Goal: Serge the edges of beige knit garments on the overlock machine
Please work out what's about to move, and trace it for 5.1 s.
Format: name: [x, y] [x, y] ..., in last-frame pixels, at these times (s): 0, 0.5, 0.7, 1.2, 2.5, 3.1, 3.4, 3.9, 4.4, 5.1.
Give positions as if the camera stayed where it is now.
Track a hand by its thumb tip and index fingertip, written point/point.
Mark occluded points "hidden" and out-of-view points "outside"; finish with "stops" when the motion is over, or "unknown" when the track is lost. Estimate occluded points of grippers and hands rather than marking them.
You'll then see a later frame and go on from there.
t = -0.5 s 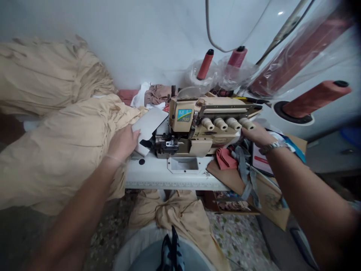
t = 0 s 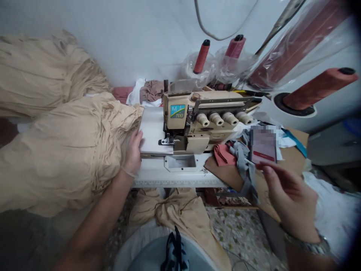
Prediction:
beige knit garment: [183, 211] [183, 211] [188, 214] [199, 222] [159, 212] [164, 206] [158, 185] [170, 185] [168, 159] [170, 158]
left hand: [142, 134]/[143, 128] [145, 145]/[144, 134] [153, 188]/[151, 173] [192, 222]/[196, 205] [162, 183]/[165, 188] [163, 176]/[160, 187] [137, 159]/[136, 169] [155, 164]/[150, 172] [158, 137]/[156, 137] [159, 135]/[163, 128]
right hand: [258, 172]/[251, 168] [196, 205]/[196, 212] [201, 217]/[201, 220] [211, 203]/[215, 207] [178, 259]/[175, 241] [176, 183]/[179, 185] [198, 172]/[201, 177] [191, 169]/[194, 173] [184, 147]/[189, 155] [192, 155]/[195, 150]

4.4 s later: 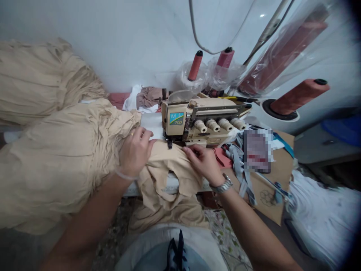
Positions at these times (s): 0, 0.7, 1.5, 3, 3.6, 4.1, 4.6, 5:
beige knit garment: [168, 166] [170, 164] [164, 174] [165, 155] [159, 161] [157, 188] [170, 172] [166, 161]
left hand: [157, 143]/[155, 143] [158, 141]/[162, 133] [154, 161]/[160, 149] [161, 162]/[170, 159] [147, 142]/[155, 137] [149, 161]/[160, 155] [164, 147]/[167, 140] [155, 140]/[155, 134]
right hand: [183, 153]/[188, 160] [191, 160]/[194, 155] [168, 183]/[169, 179] [181, 173]/[182, 175] [178, 159]/[173, 164] [158, 181]/[159, 187] [180, 168]/[180, 173] [177, 167]/[177, 174]

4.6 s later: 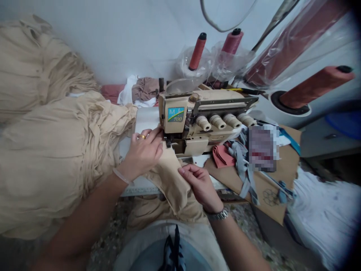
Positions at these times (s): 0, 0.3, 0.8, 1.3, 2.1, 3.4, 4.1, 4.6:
beige knit garment: [169, 173] [164, 161] [166, 177] [161, 170] [154, 158] [148, 189] [168, 176] [171, 176]
left hand: [162, 145]/[166, 137] [152, 138]/[152, 131] [156, 179]/[174, 184] unknown
right hand: [180, 169]/[180, 174] [177, 168]/[177, 174] [178, 169]/[176, 168] [182, 175]/[183, 179] [169, 172]/[169, 176] [147, 181]/[145, 185] [182, 173]/[184, 180] [185, 171]/[186, 178]

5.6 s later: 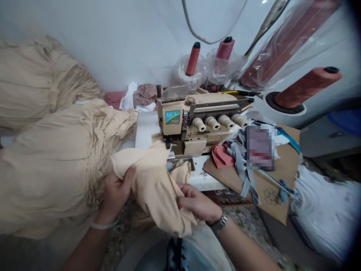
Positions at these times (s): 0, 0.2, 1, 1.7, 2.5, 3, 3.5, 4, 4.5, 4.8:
beige knit garment: [157, 181] [156, 170] [167, 165] [154, 161] [156, 156] [128, 188] [157, 189] [170, 177] [166, 172] [168, 181]
left hand: [138, 169]/[136, 166] [159, 177]/[162, 169] [175, 183]/[174, 176] [150, 146]/[143, 140] [156, 154]/[167, 155] [143, 150]/[150, 141] [152, 161]/[159, 151] [164, 153]/[164, 144] [159, 179]/[158, 175] [157, 203]/[161, 197]
right hand: [175, 204]/[172, 199] [169, 180]/[172, 175] [184, 172]/[183, 175] [171, 176]/[172, 178] [169, 163]/[172, 167] [117, 244]/[126, 237] [157, 180]/[155, 183] [178, 172]/[181, 179] [170, 178]/[168, 184] [181, 184]/[181, 189]

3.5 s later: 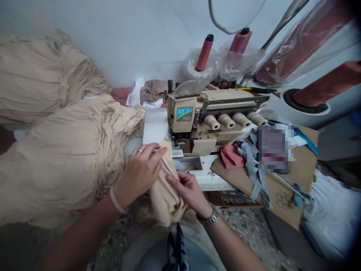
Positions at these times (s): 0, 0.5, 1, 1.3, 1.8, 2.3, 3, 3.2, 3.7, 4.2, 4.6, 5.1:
beige knit garment: [165, 187] [178, 175] [174, 170] [177, 179] [174, 175] [160, 161] [163, 152] [159, 146] [151, 139] [160, 165] [171, 175] [176, 170]
left hand: [160, 158]/[167, 148] [173, 151]/[172, 142] [167, 177]/[165, 172] [166, 201]/[168, 195] [169, 204]/[174, 193] [153, 138]/[153, 127] [164, 155]/[172, 152] [165, 156]/[175, 154] [164, 148]/[172, 145] [156, 159]/[161, 153] [164, 156]/[170, 144] [167, 145]/[168, 140]
right hand: [165, 177]/[162, 181] [187, 171]/[189, 178] [179, 177]/[176, 182] [190, 183]/[189, 188] [194, 183]/[195, 189] [177, 170]/[174, 175] [176, 169]/[176, 174] [178, 168]/[180, 157] [185, 163]/[178, 152] [159, 174]/[156, 171] [181, 177]/[178, 181] [188, 174]/[185, 177]

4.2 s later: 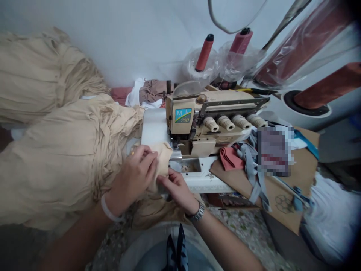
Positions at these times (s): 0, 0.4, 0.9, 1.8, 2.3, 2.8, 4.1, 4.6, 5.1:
beige knit garment: [158, 167] [169, 176] [176, 172] [146, 152] [143, 171] [165, 239] hidden outside outside
beige knit garment: [63, 154] [63, 154] [63, 154] [63, 154] [63, 154] [63, 154] [48, 166] [43, 166] [47, 192]
left hand: [154, 162]/[160, 155] [162, 158]/[169, 146] [166, 146]/[167, 141] [158, 147]/[169, 149] [143, 177]/[148, 159] [93, 231]/[95, 231] [85, 191]/[89, 186] [99, 180]/[94, 187] [94, 183]/[92, 190]
right hand: [157, 176]/[154, 173] [179, 179]/[176, 184] [186, 177]/[183, 179] [186, 152]/[183, 155] [159, 185]/[151, 184] [264, 235]/[258, 223] unknown

